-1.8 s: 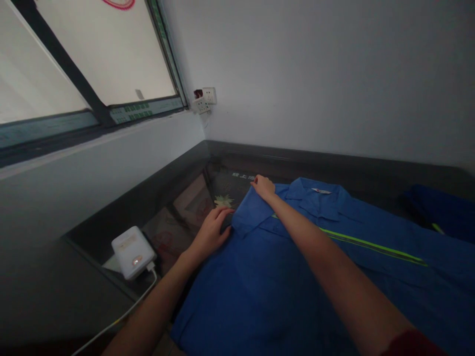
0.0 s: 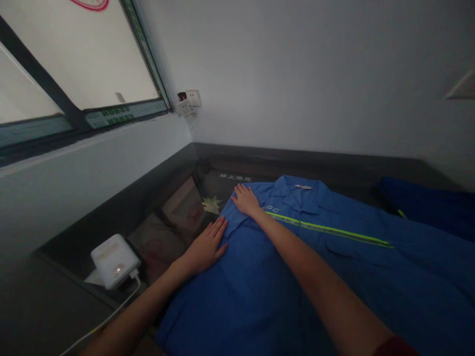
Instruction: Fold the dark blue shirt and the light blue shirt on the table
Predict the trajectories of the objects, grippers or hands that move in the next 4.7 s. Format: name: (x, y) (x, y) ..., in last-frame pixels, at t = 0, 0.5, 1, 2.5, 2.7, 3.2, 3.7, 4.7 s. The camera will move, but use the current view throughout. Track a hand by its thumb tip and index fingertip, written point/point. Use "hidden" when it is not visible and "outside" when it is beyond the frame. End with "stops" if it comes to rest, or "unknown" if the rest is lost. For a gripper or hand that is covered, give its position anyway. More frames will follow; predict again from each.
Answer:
light blue work shirt with reflective stripe: (286, 272) (298, 278) (298, 278) (291, 266) (294, 271) (287, 268) (288, 266) (286, 265)
left hand: (228, 244)/(229, 223) (201, 215)/(210, 205) (271, 213)/(282, 212) (471, 242)/outside (445, 228)/(462, 232) (357, 225)/(374, 234) (406, 220)/(394, 211) (422, 249)/(406, 229)
right hand: (232, 197)/(235, 187) (256, 191)/(247, 186) (377, 287)/(358, 276) outside outside outside/(440, 306) outside/(455, 308) outside

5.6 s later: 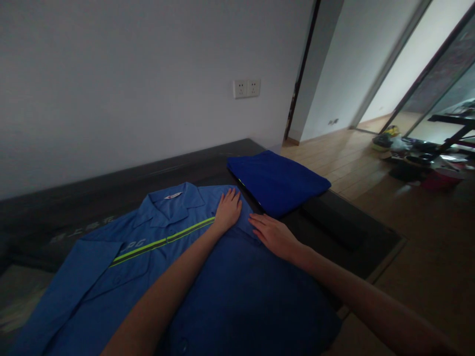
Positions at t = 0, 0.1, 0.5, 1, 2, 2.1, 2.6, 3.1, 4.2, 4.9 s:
light blue work shirt with reflective stripe: (178, 287) (181, 286) (175, 286) (178, 286) (187, 295) (186, 295) (186, 286) (178, 279) (178, 290) (179, 298)
left hand: (241, 202)/(241, 194) (241, 203)/(241, 194) (244, 204)/(241, 194) (246, 204)/(244, 193) (84, 241)/(76, 251) (87, 241)/(76, 251) (78, 241)/(75, 244) (70, 239)/(53, 235) (46, 273)/(62, 255) outside
right hand: (256, 230)/(247, 222) (256, 231)/(247, 222) (264, 221)/(254, 213) (259, 236)/(250, 229) (229, 194)/(234, 191) (229, 192)/(233, 189) (220, 184)/(221, 182) (213, 180)/(216, 175) (216, 218)/(214, 205) (37, 310)/(35, 313)

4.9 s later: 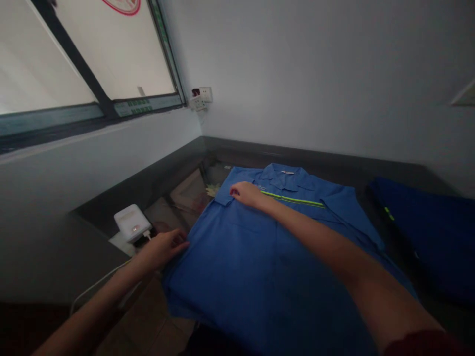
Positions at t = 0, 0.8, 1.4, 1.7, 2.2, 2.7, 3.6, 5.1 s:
light blue work shirt with reflective stripe: (276, 252) (272, 245) (274, 248) (273, 249) (297, 251) (308, 257) (333, 285) (335, 276)
left hand: (187, 243)/(185, 241) (183, 252)/(181, 251) (175, 265)/(183, 256) (184, 259)/(194, 245) (300, 291)/(307, 276) (356, 319)/(362, 307) outside unknown
right hand: (234, 195)/(230, 195) (224, 186)/(220, 187) (226, 190)/(222, 187) (229, 186)/(225, 183) (260, 181)/(261, 176) (298, 197)/(294, 182) (379, 234)/(368, 211) (373, 215)/(372, 205)

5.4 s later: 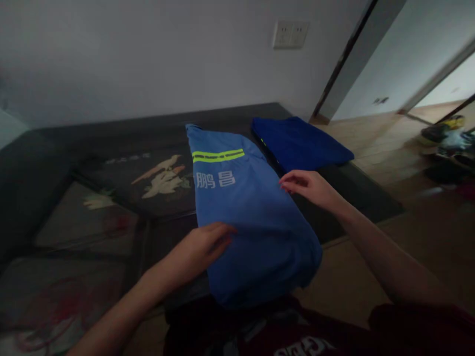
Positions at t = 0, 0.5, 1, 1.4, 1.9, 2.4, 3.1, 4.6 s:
left hand: (230, 241)/(240, 236) (218, 321)/(218, 307) (236, 312)/(232, 304) (236, 316)/(230, 315) (228, 323)/(227, 310) (232, 312)/(228, 304) (231, 315)/(230, 301) (327, 238)/(312, 228)
right hand: (281, 184)/(279, 184) (319, 265)/(324, 267) (313, 267)/(316, 255) (318, 265)/(315, 264) (312, 283)/(329, 267) (311, 286)/(312, 278) (317, 273)/(320, 265) (327, 273)/(321, 265)

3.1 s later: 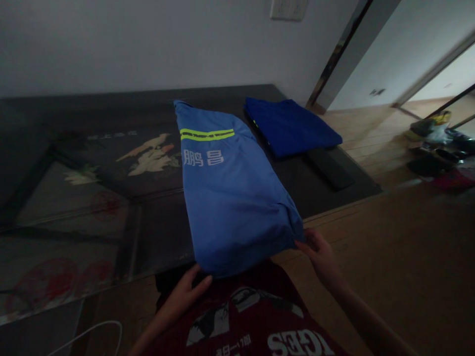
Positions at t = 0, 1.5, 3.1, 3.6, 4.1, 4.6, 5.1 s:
light blue work shirt with reflective stripe: (232, 188) (232, 192) hidden (227, 172) stops
left hand: (215, 277)/(215, 267) (307, 211)/(294, 203) (247, 132)/(250, 128) (246, 125)/(249, 120) (192, 119)/(192, 112) (201, 137)/(201, 129) (187, 124)/(187, 118)

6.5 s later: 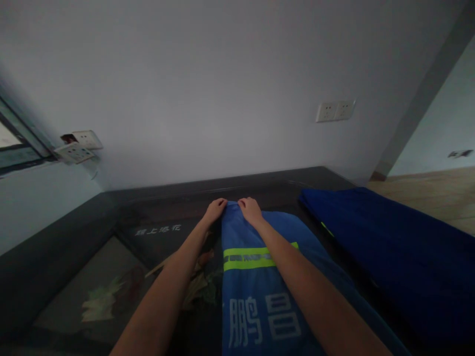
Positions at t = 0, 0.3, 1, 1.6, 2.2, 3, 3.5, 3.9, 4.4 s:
left hand: (226, 201)/(228, 205) (227, 199)/(228, 202) (222, 211)/(224, 212) (223, 210)/(228, 206) (230, 212)/(234, 208) (233, 210)/(234, 210) (230, 211)/(225, 207) (225, 206)/(223, 208) (225, 208)/(225, 207)
right hand: (238, 200)/(237, 201) (232, 198)/(232, 201) (234, 214)/(233, 213) (237, 212)/(236, 208) (238, 215)/(238, 209) (242, 213)/(241, 210) (241, 227)/(239, 223) (238, 221)/(235, 216) (238, 219)/(232, 214)

